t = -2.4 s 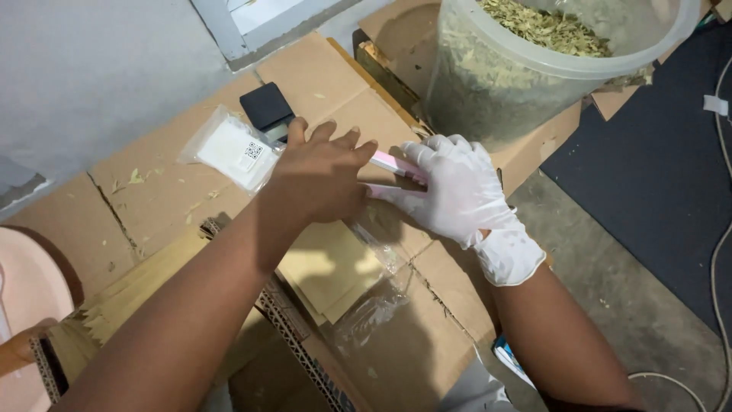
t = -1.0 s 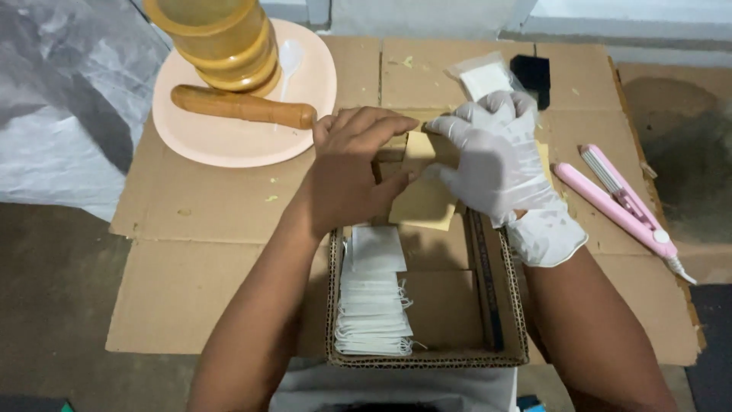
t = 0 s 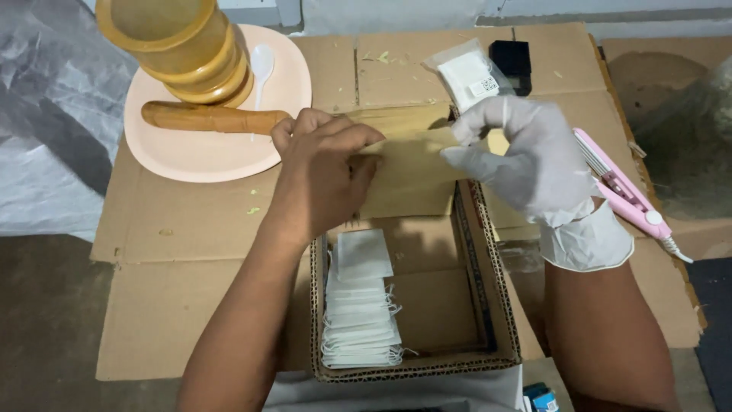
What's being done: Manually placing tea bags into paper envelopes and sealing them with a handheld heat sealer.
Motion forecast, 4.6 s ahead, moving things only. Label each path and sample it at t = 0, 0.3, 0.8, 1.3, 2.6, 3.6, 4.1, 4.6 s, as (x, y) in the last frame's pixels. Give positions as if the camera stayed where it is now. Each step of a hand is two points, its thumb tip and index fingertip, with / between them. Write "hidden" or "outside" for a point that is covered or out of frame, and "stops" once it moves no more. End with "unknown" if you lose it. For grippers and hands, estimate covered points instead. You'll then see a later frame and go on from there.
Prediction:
bunch of brown paper envelopes: (412, 174) (409, 177) (405, 187) (392, 184) (384, 168) (395, 171) (399, 166) (451, 148)
left hand: (376, 162)/(380, 151) (371, 153)/(405, 139) (378, 184)/(395, 177) (375, 183)/(387, 143) (369, 176)/(376, 135) (372, 186)/(390, 115) (381, 179)/(385, 108) (442, 151)/(461, 127)
right hand: (445, 147)/(455, 145) (429, 165)/(427, 125) (420, 206)/(434, 177) (416, 177)/(437, 144) (398, 185)/(401, 111) (413, 202)/(409, 109) (413, 207)/(418, 111) (478, 152)/(475, 143)

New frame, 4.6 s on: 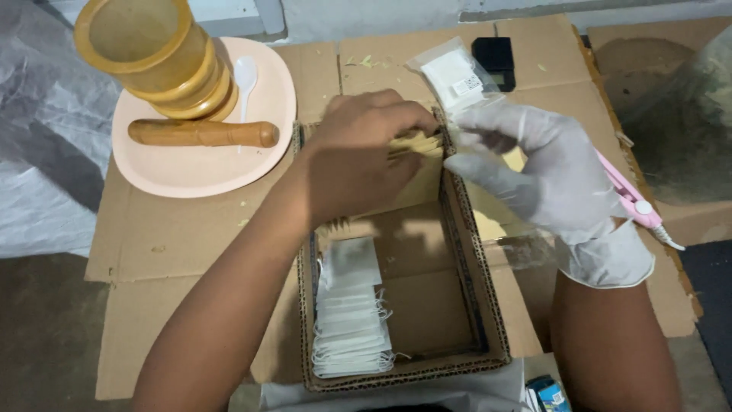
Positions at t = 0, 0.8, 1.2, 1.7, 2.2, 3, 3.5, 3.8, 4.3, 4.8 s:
pink handheld heat sealer: (621, 192) (621, 192) (621, 192) (621, 192) (621, 192) (621, 192) (621, 192) (621, 192) (621, 192) (595, 171)
white tea bag: (351, 263) (351, 263) (351, 263) (351, 263) (364, 275) (380, 228) (410, 199) (404, 196) hidden hidden
bunch of brown paper envelopes: (416, 160) (531, 152) (520, 153) (490, 174) stops
left hand: (419, 158)/(437, 133) (485, 178)/(488, 151) (479, 152)/(481, 142) (455, 143)/(468, 126) (361, 319)/(377, 268) (349, 237)/(357, 228) (374, 190)/(392, 184) (357, 186)/(382, 178) (520, 172)/(516, 167) (601, 220)/(665, 122)
right hand: (453, 158)/(450, 148) (492, 186)/(511, 141) (492, 178)/(508, 132) (499, 139)/(510, 108) (411, 282)/(381, 245) (393, 237)/(383, 215) (435, 192)/(436, 184) (408, 195)/(426, 170) (528, 165)/(544, 122) (583, 184)/(599, 170)

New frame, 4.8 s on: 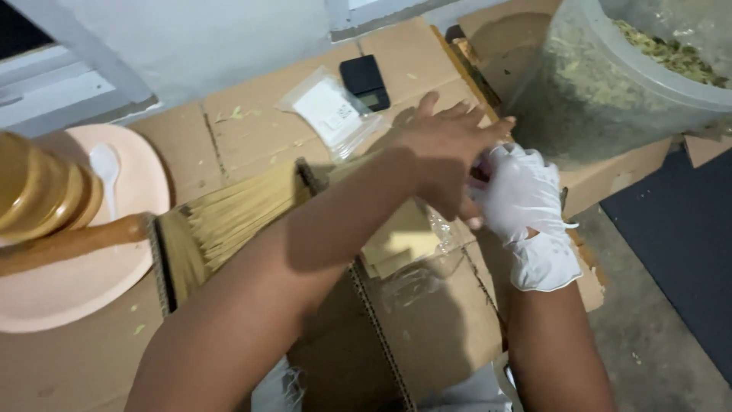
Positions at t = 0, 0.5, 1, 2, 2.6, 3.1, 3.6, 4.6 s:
pink handheld heat sealer: (480, 174) (478, 175) (363, 246) (254, 249) (273, 246) (265, 252) (274, 268) (280, 283)
white tea bag: hidden hidden hidden (263, 294) (275, 286) (268, 278) (267, 287) (266, 268)
left hand: (483, 233)/(515, 122) (442, 192)/(455, 160) (330, 287)/(322, 242) (233, 304)/(212, 284) (251, 273)/(243, 277) (252, 273)/(249, 268) stops
right hand: (475, 187)/(486, 170) (454, 182)/(460, 132) (348, 275)/(362, 246) (268, 262)/(245, 198) (280, 256)/(263, 209) (273, 271)/(267, 215) (296, 276)/(262, 240) (297, 294)/(271, 245)

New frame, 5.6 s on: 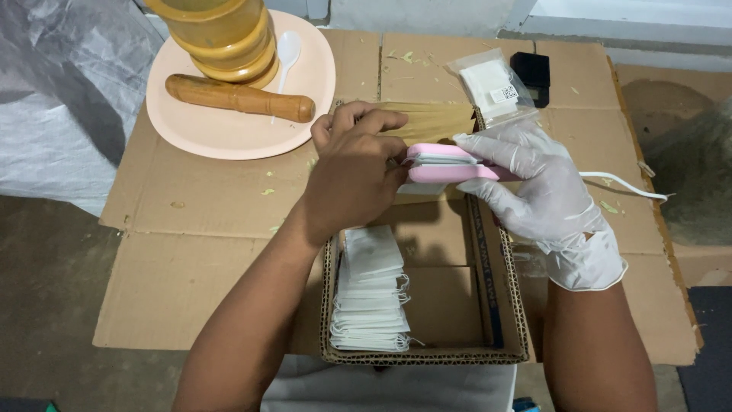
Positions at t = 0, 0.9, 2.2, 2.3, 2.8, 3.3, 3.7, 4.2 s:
left hand: (406, 172)/(406, 163) (430, 183)/(423, 168) (414, 172)/(397, 161) (414, 172)/(397, 164) (421, 172)/(400, 166) (419, 175)/(398, 174) stops
right hand: (462, 183)/(462, 141) (446, 190)/(471, 99) (443, 164)/(470, 91) (444, 167)/(465, 96) (451, 175)/(454, 117) (445, 171)/(444, 133) (450, 173)/(451, 131) (472, 156)/(477, 144)

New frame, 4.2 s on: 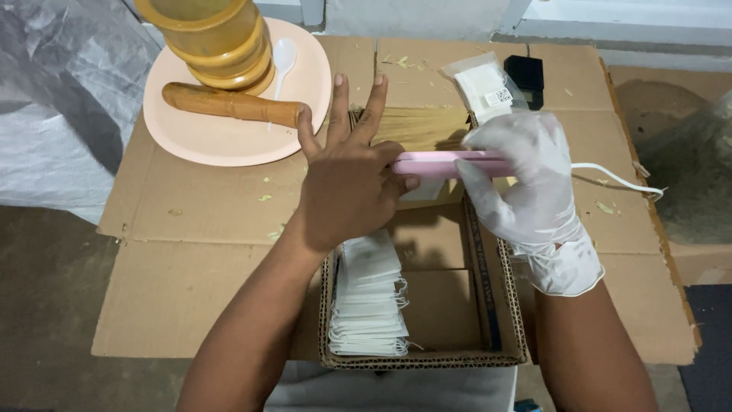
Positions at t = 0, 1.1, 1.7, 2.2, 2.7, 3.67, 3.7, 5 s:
right hand: (465, 159)/(470, 147) (460, 168)/(478, 117) (460, 162)/(481, 115) (464, 166)/(485, 102) (470, 160)/(494, 96) (439, 181)/(443, 139) (438, 181)/(442, 141) (444, 182)/(446, 139)

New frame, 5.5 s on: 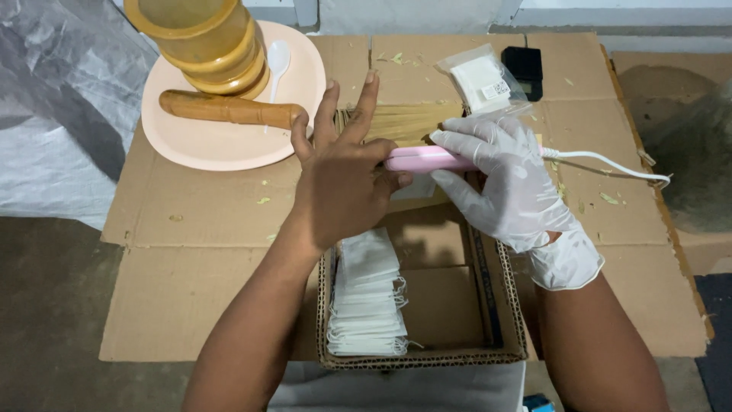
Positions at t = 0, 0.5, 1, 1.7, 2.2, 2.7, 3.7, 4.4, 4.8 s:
pink handheld heat sealer: (448, 158) (449, 158) (453, 159) (447, 160) (449, 160) (447, 159) (448, 158) (463, 148) (479, 138)
white tea bag: (414, 187) (417, 189) (419, 191) (417, 191) (416, 190) (417, 188) (419, 187) (414, 202) (414, 202)
left hand: (406, 177)/(387, 174) (405, 178)/(391, 175) (411, 174)/(396, 168) (405, 180)/(392, 175) (405, 179)/(392, 177) (401, 178)/(402, 176) (402, 179)/(392, 178) (422, 195)/(399, 101) (438, 169)/(432, 92)
right hand: (439, 175)/(438, 136) (439, 168)/(439, 136) (437, 172)/(440, 135) (436, 170)/(436, 137) (436, 168)/(437, 137) (434, 169)/(434, 138) (436, 171)/(436, 135) (453, 166)/(458, 113) (472, 163)/(488, 98)

